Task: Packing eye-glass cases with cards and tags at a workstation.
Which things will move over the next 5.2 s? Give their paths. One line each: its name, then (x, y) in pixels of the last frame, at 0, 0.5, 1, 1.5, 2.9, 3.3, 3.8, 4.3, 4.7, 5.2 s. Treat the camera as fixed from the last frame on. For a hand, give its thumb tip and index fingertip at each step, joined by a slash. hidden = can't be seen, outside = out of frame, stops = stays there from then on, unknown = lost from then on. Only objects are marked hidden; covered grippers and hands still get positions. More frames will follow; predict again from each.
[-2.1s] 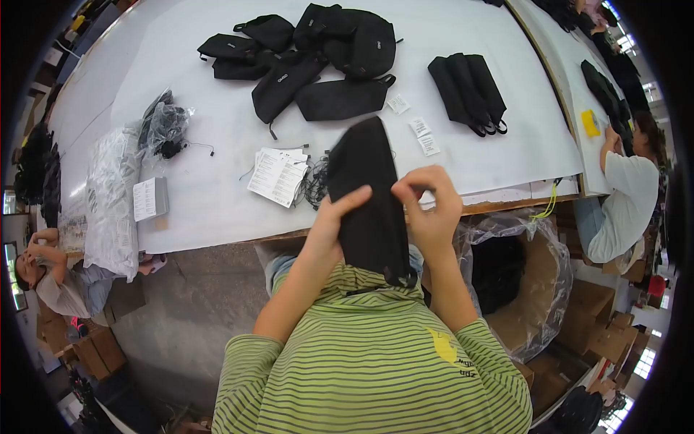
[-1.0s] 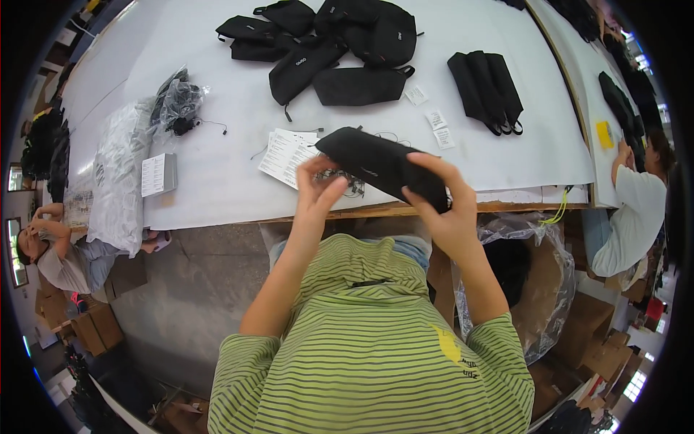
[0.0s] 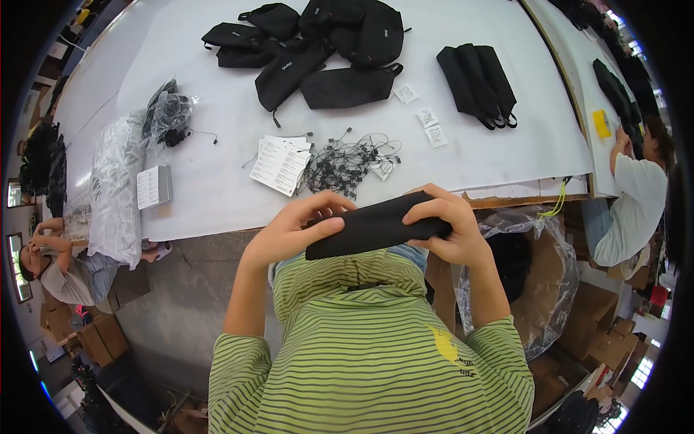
black zippered glasses case: (377, 226) (483, 97) (506, 84) (512, 82) stops
black zippered glasses case: (347, 88) (347, 88) (347, 88) (347, 88) (347, 88) (347, 88) (347, 88) (347, 88) (349, 88) (340, 126)
black and white hang tag cards: hidden hidden hidden hidden (342, 184) (349, 196) (352, 199) (363, 225) (377, 192) (394, 194)
thin black tag string: hidden hidden hidden hidden (376, 174) (374, 185) (369, 189) (364, 206) (388, 180) (407, 185)
left hand: (341, 221)/(342, 215) (320, 203)/(323, 200) (383, 235)/(391, 232) (504, 403)/(552, 427) (360, 196)/(338, 172) (360, 197)/(354, 191) (350, 201)/(352, 189) (356, 203)/(354, 202) (345, 103)/(347, 90) (325, 141)/(349, 133)
right hand: (407, 243)/(409, 219) (520, 114)/(529, 102) (516, 94)/(518, 91) (422, 138)/(424, 128) (379, 178)/(384, 176) (375, 189)/(380, 184) (372, 191)/(376, 186) (370, 202)/(373, 201) (391, 187)/(390, 189) (411, 191)/(408, 193)

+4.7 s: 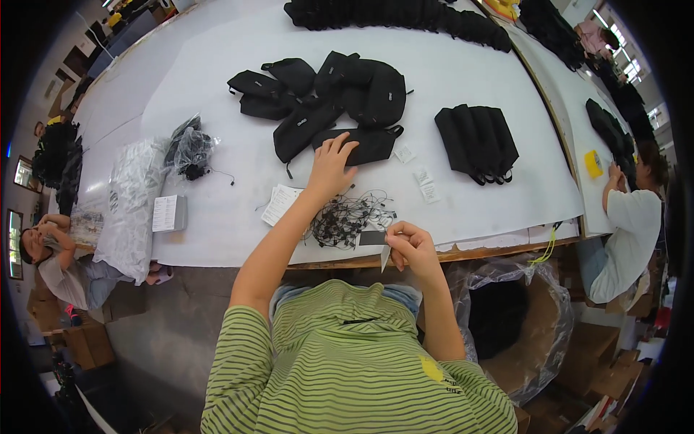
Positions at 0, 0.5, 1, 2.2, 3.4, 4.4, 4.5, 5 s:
black zippered glasses case: (357, 146) (347, 181) (341, 195) (330, 212) (336, 215) (335, 254) (336, 250) (336, 265)
black and white hang tag cards: (375, 241) (391, 243) (371, 241) hidden (374, 278) hidden hidden hidden
thin black tag string: (385, 231) (402, 235) (377, 234) (340, 248) (364, 257) hidden hidden hidden
left hand: (353, 159)/(355, 148) (333, 193)/(354, 188) (343, 234)/(338, 222) (331, 248)/(330, 244) (358, 261)/(355, 256) (326, 264)/(332, 258) (325, 264)/(334, 256) (322, 271)/(330, 260)
right hand: (387, 237)/(386, 239) (405, 241)/(403, 243) (379, 242)/(380, 239) (337, 266)/(338, 259) (377, 247)/(369, 251) (359, 261)/(363, 250) (362, 259)/(367, 250) (355, 272)/(355, 250)

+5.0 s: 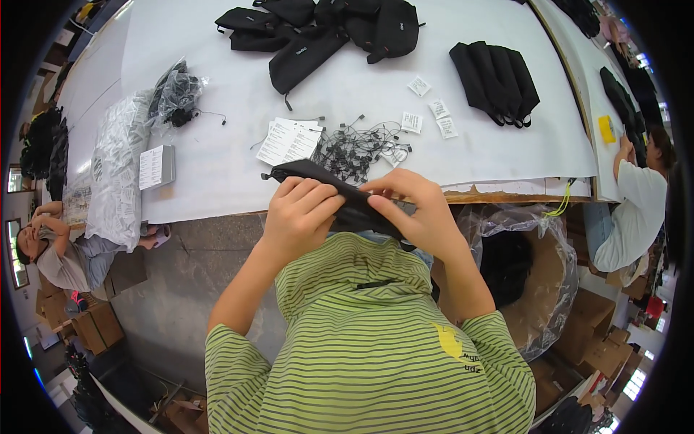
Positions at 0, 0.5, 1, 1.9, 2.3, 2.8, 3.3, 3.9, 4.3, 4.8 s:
black zippered glasses case: (349, 204) (332, 206) (331, 251) (360, 280) (348, 257) (375, 244) (376, 244) (413, 193) (340, 159) (341, 170)
black and white hang tag cards: hidden (393, 214) (447, 194) (418, 173) (456, 160) (361, 230) hidden hidden hidden hidden
thin black tag string: hidden (391, 180) (403, 198) (424, 232) (446, 209) hidden hidden hidden hidden hidden
left hand: (330, 213)/(341, 200) (316, 220)/(306, 215) (317, 271)/(314, 264) (361, 282)/(352, 278) (335, 270)/(328, 252) (357, 255)/(357, 242) (409, 142)/(407, 131) (404, 174)/(405, 158) (346, 170)/(345, 153) (340, 171)/(337, 153)
right hand: (370, 212)/(370, 187) (401, 209)/(406, 198) (442, 203)/(442, 195) (434, 163)/(415, 177) (468, 156)/(452, 174) (379, 243)/(393, 238) (394, 264)/(407, 250) (431, 221)/(442, 211) (376, 196)/(387, 183) (407, 177)/(391, 175)

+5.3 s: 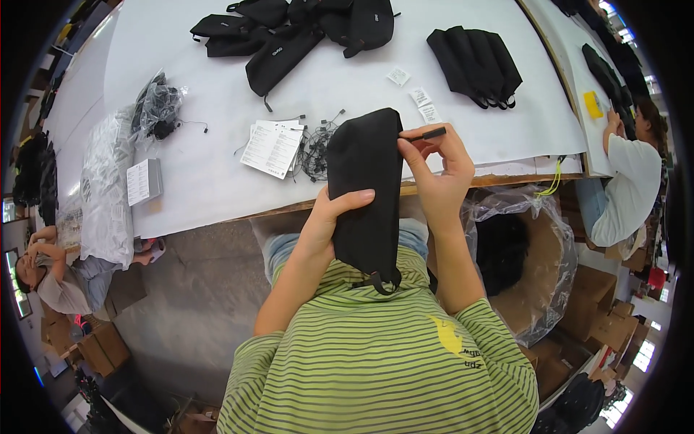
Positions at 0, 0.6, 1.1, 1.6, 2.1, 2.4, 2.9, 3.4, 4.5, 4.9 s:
black zippered glasses case: (365, 193) (313, 173) (324, 162) (357, 194) (459, 102) (528, 47) (503, 69) (511, 60) stops
black and white hang tag cards: hidden hidden hidden hidden hidden hidden hidden (264, 149) (244, 164) (295, 163)
thin black tag string: hidden hidden hidden hidden hidden hidden hidden hidden (403, 88) (349, 144)
left hand: (368, 192)/(369, 174) (295, 156)/(314, 159) (300, 159)/(316, 149) (312, 190)/(305, 158) (287, 172)/(303, 175) (279, 181)/(292, 187) (284, 179)/(295, 184) (270, 163)/(247, 147) (243, 166)/(233, 159) (317, 163)/(287, 147)
right hand: (400, 144)/(406, 136) (349, 234)/(356, 226) (362, 235)/(340, 202) (396, 193)/(391, 160) (492, 105)/(488, 101) (533, 66)/(535, 59) (510, 80)/(512, 82) (515, 74)/(521, 72) (410, 57)/(412, 43) (350, 136)/(352, 103)

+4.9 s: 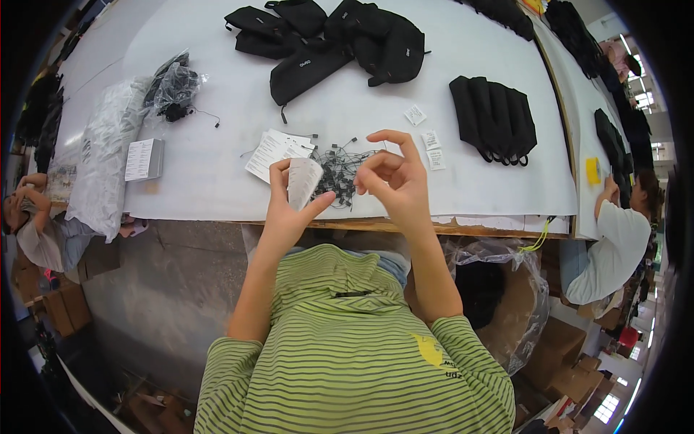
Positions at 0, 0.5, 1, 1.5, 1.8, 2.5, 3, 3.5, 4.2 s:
black zippered glasses case: (402, 51) (402, 51) (402, 51) (402, 51) (402, 51) (406, 140) (397, 152) (394, 152) (392, 156)
black and white hang tag cards: (303, 182) (327, 200) (329, 232) (366, 206) (392, 203) (388, 209) (385, 213) (393, 221) (387, 226)
thin black tag string: (360, 179) (353, 184) (351, 203) (379, 186) (406, 197) (410, 192) (394, 198) (398, 199) (393, 207)
left hand: (323, 188)/(297, 164) (336, 198)/(329, 195) (331, 199)/(338, 206) (374, 167)/(373, 166) (377, 93)/(371, 84) (395, 174)/(407, 168) (363, 170)/(363, 168) (386, 200)/(387, 200) (388, 213)/(382, 212)
right hand: (362, 171)/(372, 139) (351, 189)/(359, 158) (356, 208)/(361, 204) (380, 201)/(377, 206) (408, 205)/(403, 209) (411, 194)/(411, 192) (397, 199)/(402, 196) (414, 198)/(412, 194) (399, 200)/(400, 210)

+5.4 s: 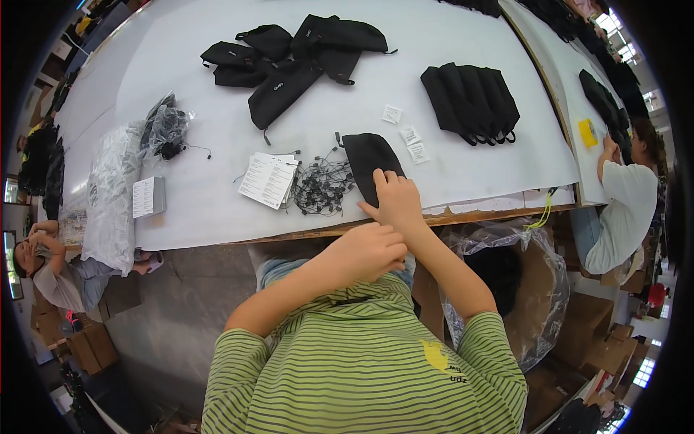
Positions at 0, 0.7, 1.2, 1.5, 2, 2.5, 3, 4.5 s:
black zippered glasses case: (373, 165) (360, 207) (335, 219) (295, 213) (279, 207) (337, 266) (341, 265) (366, 257)
black and white hang tag cards: hidden (386, 261) (370, 257) (408, 250) (425, 225) (418, 192) (415, 198) hidden
thin black tag string: hidden hidden hidden hidden (372, 211) (400, 235) (399, 235) hidden
left hand: (400, 265)/(395, 255) (352, 220)/(356, 210) (324, 222)/(318, 215) (294, 230)/(286, 224) (281, 232)/(274, 225) (340, 285)/(335, 276) (336, 287)/(331, 275) (365, 272)/(360, 265)
right hand: (366, 197)/(382, 182) (392, 214)/(400, 212) (368, 252)/(375, 204) (390, 262)/(382, 222) (428, 235)/(424, 218) (422, 185)/(407, 188) (413, 189)/(404, 196) (374, 271)/(377, 264)

